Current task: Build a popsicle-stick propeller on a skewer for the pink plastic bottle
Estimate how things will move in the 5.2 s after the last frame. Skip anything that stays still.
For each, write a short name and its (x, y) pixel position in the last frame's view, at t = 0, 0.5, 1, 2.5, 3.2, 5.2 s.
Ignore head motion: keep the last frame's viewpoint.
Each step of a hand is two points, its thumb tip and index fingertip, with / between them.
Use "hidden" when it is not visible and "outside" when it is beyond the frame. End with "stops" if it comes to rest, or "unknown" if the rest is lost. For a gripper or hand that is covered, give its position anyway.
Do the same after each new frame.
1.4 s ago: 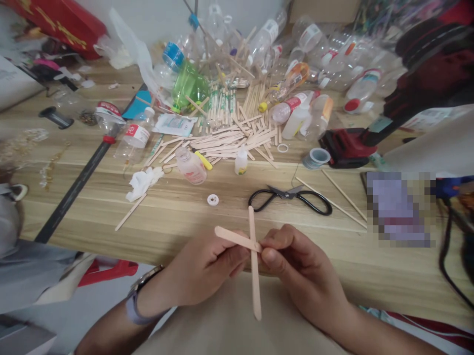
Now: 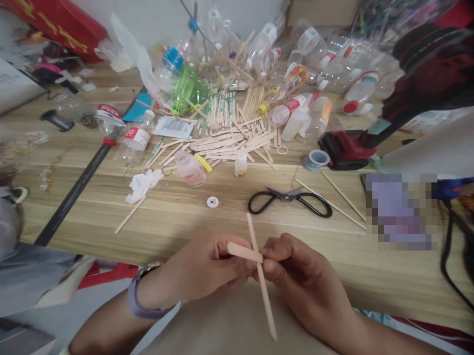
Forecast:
popsicle-stick propeller on a skewer: (258, 257) (266, 240) (271, 231) (272, 251) (287, 212) (304, 170)
left hand: (270, 264)/(240, 289) (274, 245)/(259, 268) (278, 234)/(268, 264) (285, 253)/(269, 277) (281, 224)/(284, 245) (305, 201)/(305, 187)
right hand: (261, 259)/(272, 276) (276, 242)/(279, 247) (280, 230)/(278, 233) (281, 254)/(287, 259) (302, 207)/(300, 216) (304, 167)/(288, 159)

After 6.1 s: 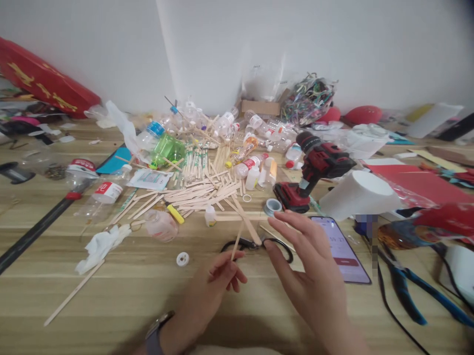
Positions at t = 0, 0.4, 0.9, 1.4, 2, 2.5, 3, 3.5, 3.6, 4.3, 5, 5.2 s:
popsicle-stick propeller on a skewer: (243, 219) (260, 230) (265, 239) (260, 232) (260, 233) (260, 233) (249, 230) (242, 224) (244, 225) (238, 228) (239, 229) (219, 217)
left hand: (239, 260)/(245, 256) (241, 266)/(251, 268) (241, 276)/(253, 287) (240, 266)/(246, 273) (237, 267)/(240, 268) (236, 268)/(240, 268) (235, 262)/(238, 265) (226, 267)/(236, 270) (225, 268)/(236, 270) (223, 269)/(232, 274) (225, 268)/(232, 274) (219, 255)/(226, 261)
right hand: (272, 240)/(269, 222) (270, 234)/(264, 230) (273, 245)/(267, 244) (276, 248)/(272, 242) (283, 245)/(286, 231) (279, 239)/(270, 240) unknown

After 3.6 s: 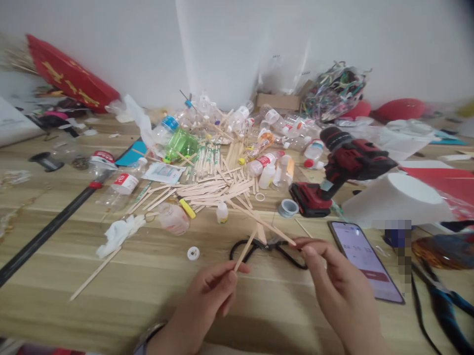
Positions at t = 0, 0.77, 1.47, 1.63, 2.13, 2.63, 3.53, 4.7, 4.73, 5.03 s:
popsicle-stick propeller on a skewer: (258, 225) (252, 228) (253, 229) (231, 215) (294, 244) (313, 232) (319, 225) (277, 256) stops
white bottle cap with a hole: (193, 253) (193, 253) (193, 253) (193, 253) (193, 253) (205, 257) (239, 288) (259, 274) stops
crumpled white tissue: (118, 235) (118, 235) (118, 235) (118, 235) (118, 235) (118, 235) (118, 235) (95, 220) (89, 218) (162, 275)
left hand: (238, 269)/(247, 271) (235, 269)/(243, 274) (237, 268)/(242, 274) (231, 254)/(237, 261) (234, 265)/(237, 260) (207, 261)/(208, 254) (253, 310)/(246, 279) (93, 229)/(94, 227) (88, 228)/(90, 225) (151, 260)/(157, 258)
right hand: (304, 248)/(295, 252) (281, 244)/(279, 249) (285, 246)/(284, 257) (328, 256)/(323, 283) (282, 252)/(279, 254) (296, 239)/(292, 242) (302, 233)/(299, 238) (264, 265)/(262, 267) stops

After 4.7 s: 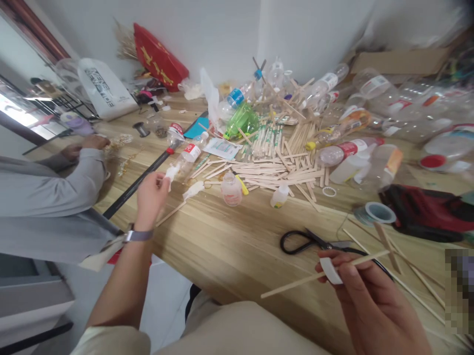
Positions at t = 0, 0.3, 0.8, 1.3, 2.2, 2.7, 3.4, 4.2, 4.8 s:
popsicle-stick propeller on a skewer: (359, 261) (361, 261) (366, 266) (361, 262) (339, 242) (345, 235) (348, 243) (339, 277) (341, 300)
white bottle cap with a hole: (330, 270) (329, 272) (331, 277) (331, 275) (324, 259) (337, 240) (366, 236) (328, 275) (333, 298)
crumpled white tissue: (171, 174) (220, 233) (268, 241) (202, 197) (207, 200) stops
left hand: (170, 180)/(170, 179) (210, 218)/(215, 218) (261, 252)/(269, 249) (208, 205)/(216, 194) (315, 271)/(305, 289) (313, 270)/(304, 287) (318, 278)/(307, 294) (321, 277)/(313, 299) (336, 299)/(317, 321)
right hand: (338, 264)/(330, 266) (339, 264)/(330, 268) (341, 272)/(332, 273) (340, 266)/(331, 265) (323, 261)/(320, 246) (350, 247)/(322, 244) (352, 238)/(322, 237) (388, 285)/(376, 271) (362, 298)/(352, 301)

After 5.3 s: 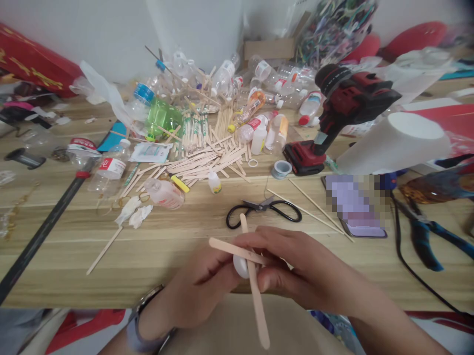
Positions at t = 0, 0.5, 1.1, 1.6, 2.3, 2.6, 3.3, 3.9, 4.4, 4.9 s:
popsicle-stick propeller on a skewer: (250, 256) (246, 259) (247, 266) (244, 262) (239, 291) (244, 314) (248, 330) (234, 266) (225, 249) (232, 253)
white bottle cap with a hole: (241, 265) (235, 262) (236, 269) (232, 266) (230, 290) (238, 302) (241, 314) (229, 267) (225, 253) (223, 247)
left hand: (252, 261)/(266, 272) (248, 265)/(251, 287) (249, 273)/(253, 300) (247, 270)/(246, 301) (239, 303)/(231, 320) (242, 326)/(232, 341) (242, 345)/outside (244, 278)/(235, 296) (230, 263)/(231, 278) (247, 251)/(222, 275)
right hand: (251, 291)/(224, 246) (246, 286)/(223, 250) (251, 305)/(224, 252) (254, 268)/(252, 274) (241, 293)/(253, 315) (246, 317)/(251, 339) (248, 330)/outside (257, 247)/(263, 275) (247, 237)/(255, 254) (248, 234)/(259, 244)

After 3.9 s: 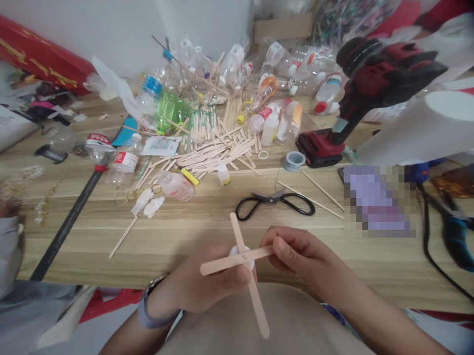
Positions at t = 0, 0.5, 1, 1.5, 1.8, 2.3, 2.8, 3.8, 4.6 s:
popsicle-stick propeller on a skewer: (245, 256) (236, 240) (244, 251) (269, 206) (277, 175) (271, 163) (263, 176) (238, 171) (238, 173)
white bottle cap with a hole: (241, 257) (236, 244) (234, 246) (255, 207) (263, 192) (273, 174) (269, 158) (236, 152) (236, 152)
left hand: (256, 268)/(246, 285) (242, 253)/(242, 268) (259, 243)/(234, 264) (270, 195)/(271, 226) (285, 176)/(285, 199) (260, 199)/(261, 194) (261, 230)/(264, 245) (246, 221)/(243, 231) (246, 228)/(246, 238)
right hand: (269, 239)/(275, 266) (259, 229)/(266, 246) (260, 225)/(271, 237) (246, 258)/(245, 253) (255, 226)/(255, 243) (262, 192)/(261, 200) (261, 164)/(261, 173) (290, 176)/(287, 181) (269, 181)/(267, 179)

